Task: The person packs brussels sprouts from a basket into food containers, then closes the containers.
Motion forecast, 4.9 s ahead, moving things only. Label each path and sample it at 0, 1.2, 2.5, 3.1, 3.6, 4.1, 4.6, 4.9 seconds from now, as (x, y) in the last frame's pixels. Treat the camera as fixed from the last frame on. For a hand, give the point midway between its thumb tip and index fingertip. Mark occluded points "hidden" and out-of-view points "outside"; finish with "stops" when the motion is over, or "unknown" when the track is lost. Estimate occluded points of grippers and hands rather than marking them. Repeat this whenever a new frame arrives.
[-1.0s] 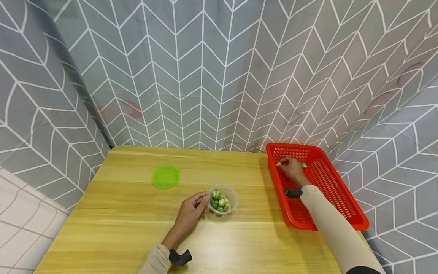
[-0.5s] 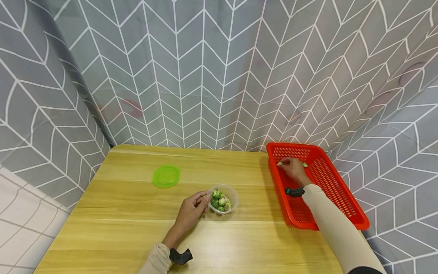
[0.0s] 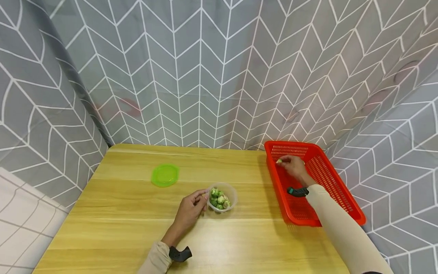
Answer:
pale green brussels sprout: (279, 161) (273, 163) (230, 189) (218, 200) hidden hidden hidden hidden
right hand: (279, 163) (272, 165) (227, 190) (215, 202) (215, 205) (217, 202) (233, 188) (249, 176)

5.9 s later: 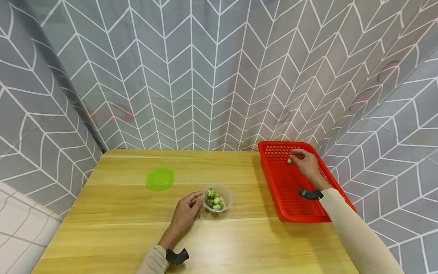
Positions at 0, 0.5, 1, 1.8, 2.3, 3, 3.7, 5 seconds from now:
pale green brussels sprout: (289, 161) (289, 161) (289, 161) (289, 161) (289, 160) (288, 160) (288, 160) (275, 160)
right hand: (291, 155) (293, 158) (292, 160) (290, 161) (290, 162) (289, 162) (289, 163) (275, 161)

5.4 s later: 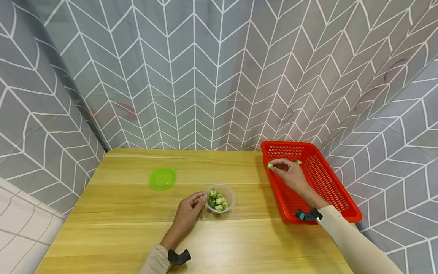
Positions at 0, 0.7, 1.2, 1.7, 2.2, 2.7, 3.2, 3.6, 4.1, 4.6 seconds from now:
pale green brussels sprout: (270, 165) (246, 181) (228, 196) (219, 201) hidden hidden hidden hidden hidden hidden
right hand: (270, 166) (245, 184) (227, 198) (217, 205) (213, 205) (220, 201) (235, 192) (247, 186) (266, 174) (284, 165)

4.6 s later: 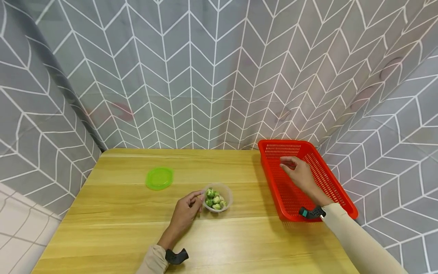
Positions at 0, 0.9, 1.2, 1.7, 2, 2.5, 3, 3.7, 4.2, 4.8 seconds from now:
green brussels sprout: (295, 160) (295, 160) (295, 160) (295, 160) (295, 160) (295, 160) (295, 162) (293, 162) (290, 161) (285, 160)
right hand: (280, 163) (297, 159) (298, 159) (297, 160) (295, 162) (296, 165) (296, 164) (294, 163) (290, 162) (285, 161)

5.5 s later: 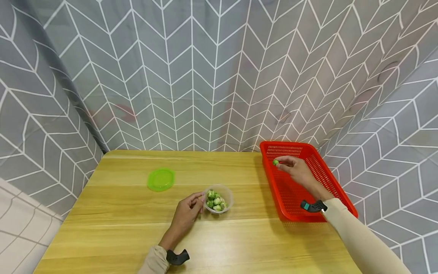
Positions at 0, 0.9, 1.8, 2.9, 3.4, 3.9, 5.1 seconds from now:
green brussels sprout: (276, 162) (247, 175) (226, 186) (219, 194) (222, 194) hidden (224, 195)
left hand: (204, 198) (203, 197) (203, 197) (203, 197) (203, 197) (203, 197) (143, 172)
right hand: (275, 165) (247, 177) (224, 189) (217, 197) (218, 197) (217, 195) (173, 178)

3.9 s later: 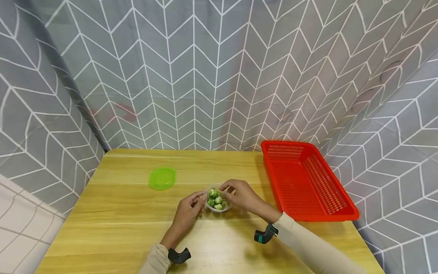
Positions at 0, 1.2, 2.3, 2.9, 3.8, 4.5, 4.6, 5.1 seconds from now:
round green plastic lid: (162, 178) (162, 178) (162, 179) (175, 176) (221, 195) stops
left hand: (205, 196) (144, 172) (146, 178) (160, 176) (207, 193) (206, 197) stops
right hand: (219, 194) (174, 177) (172, 178) (187, 175) (232, 194) stops

